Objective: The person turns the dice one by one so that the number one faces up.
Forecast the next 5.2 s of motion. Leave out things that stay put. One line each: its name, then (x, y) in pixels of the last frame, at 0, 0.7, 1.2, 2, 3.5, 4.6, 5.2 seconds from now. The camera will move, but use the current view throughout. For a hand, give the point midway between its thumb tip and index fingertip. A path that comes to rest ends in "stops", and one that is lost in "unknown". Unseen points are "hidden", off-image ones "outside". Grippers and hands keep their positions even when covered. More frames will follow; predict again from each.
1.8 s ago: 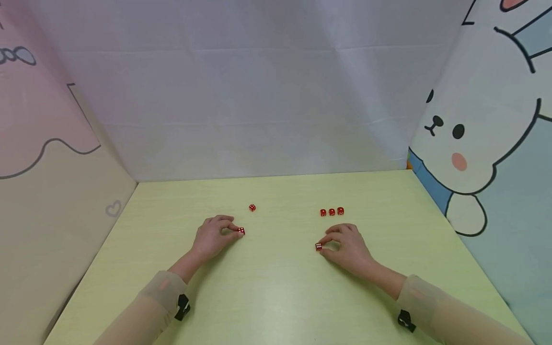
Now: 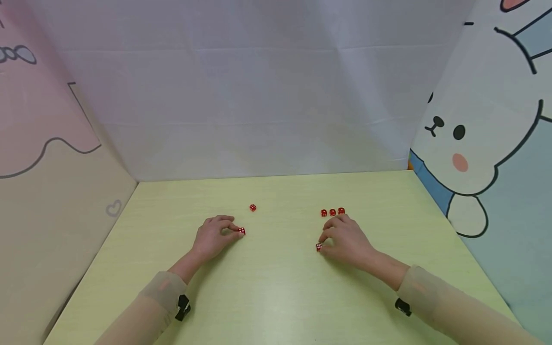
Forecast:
red die: (319, 247) (319, 248) (319, 248) (315, 226) (315, 243) stops
right hand: (320, 248) (319, 249) (319, 248) (316, 228) (315, 245) stops

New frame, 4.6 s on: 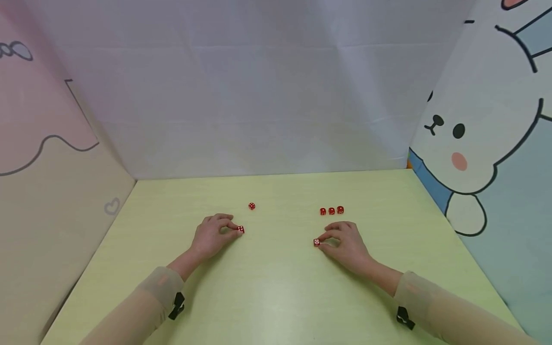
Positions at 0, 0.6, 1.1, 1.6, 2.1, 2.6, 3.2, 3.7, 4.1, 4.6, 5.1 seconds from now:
right hand: (318, 246) (318, 245) (320, 241) (319, 243) (318, 244) (317, 244) (317, 244) (313, 238) (311, 236) (311, 245) (312, 247)

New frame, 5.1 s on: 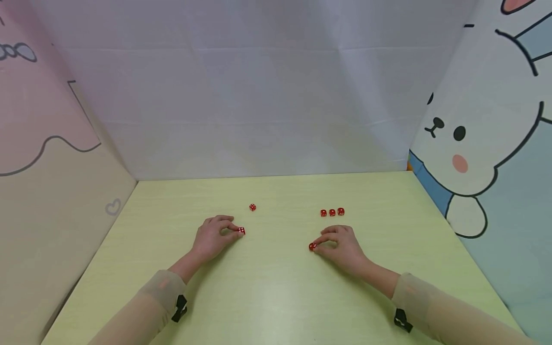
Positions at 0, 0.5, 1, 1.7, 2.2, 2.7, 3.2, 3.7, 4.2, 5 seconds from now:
red die: (312, 246) (314, 247) (315, 247) (315, 247) (314, 248) (315, 247) (326, 241) (344, 228) (355, 217) (351, 210)
right hand: (313, 249) (315, 250) (316, 250) (317, 248) (314, 249) (315, 249) (326, 244) (346, 231) (356, 219) (351, 211)

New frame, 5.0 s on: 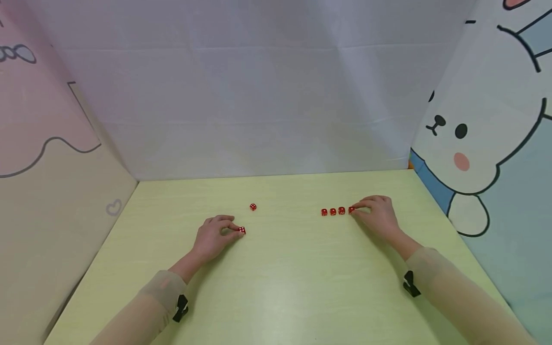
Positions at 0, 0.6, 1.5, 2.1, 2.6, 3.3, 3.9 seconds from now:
right hand: (352, 210) (351, 211) (353, 209) (352, 212) (346, 220) (331, 231) (305, 228)

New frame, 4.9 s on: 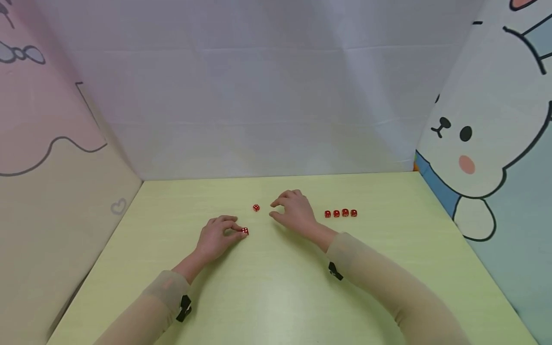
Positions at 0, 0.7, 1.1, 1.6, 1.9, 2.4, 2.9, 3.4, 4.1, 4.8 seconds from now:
red die: (256, 207) (256, 207) (256, 209) (257, 209) (257, 209) (258, 204) (264, 211) (292, 227) (322, 245) (321, 247)

